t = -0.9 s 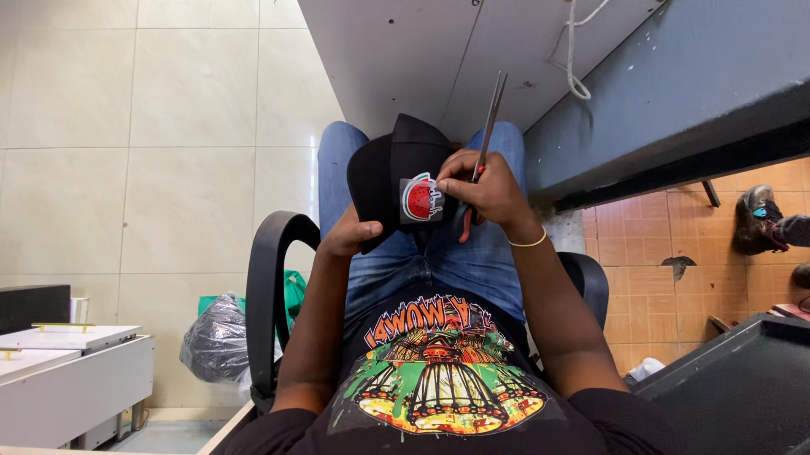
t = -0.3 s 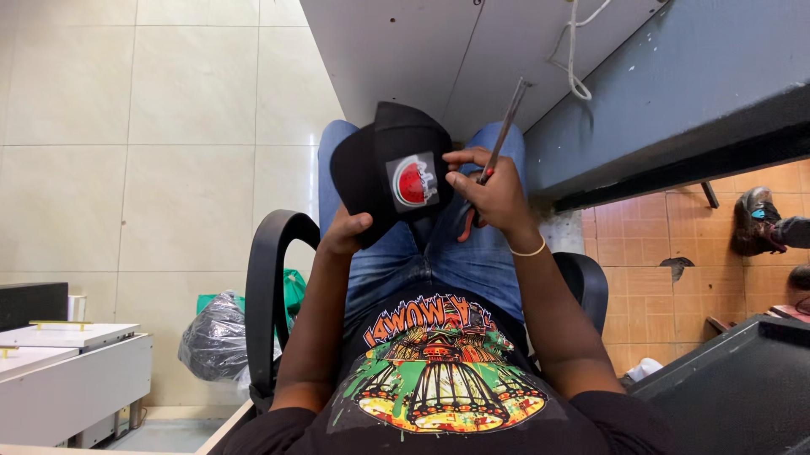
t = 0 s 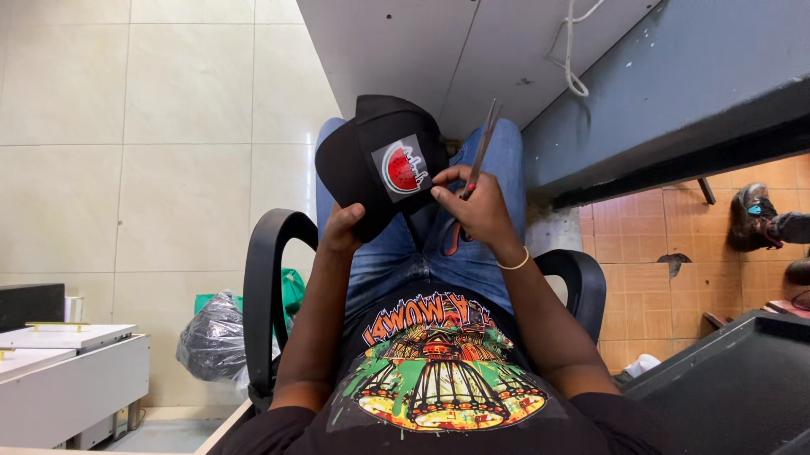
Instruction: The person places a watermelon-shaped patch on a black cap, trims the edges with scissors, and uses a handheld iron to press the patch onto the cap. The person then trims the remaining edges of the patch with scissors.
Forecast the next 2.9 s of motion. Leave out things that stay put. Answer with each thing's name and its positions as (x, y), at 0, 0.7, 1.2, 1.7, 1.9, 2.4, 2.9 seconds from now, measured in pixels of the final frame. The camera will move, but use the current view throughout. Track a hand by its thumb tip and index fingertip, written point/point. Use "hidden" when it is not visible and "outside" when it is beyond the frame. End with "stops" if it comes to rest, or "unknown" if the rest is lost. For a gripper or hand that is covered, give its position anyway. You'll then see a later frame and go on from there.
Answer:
left hand: (383, 213)/(398, 167) (379, 209)/(392, 166) (377, 204)/(386, 163) (378, 208)/(376, 157) (376, 207)/(378, 162) (382, 208)/(384, 160) (385, 206)/(381, 153)

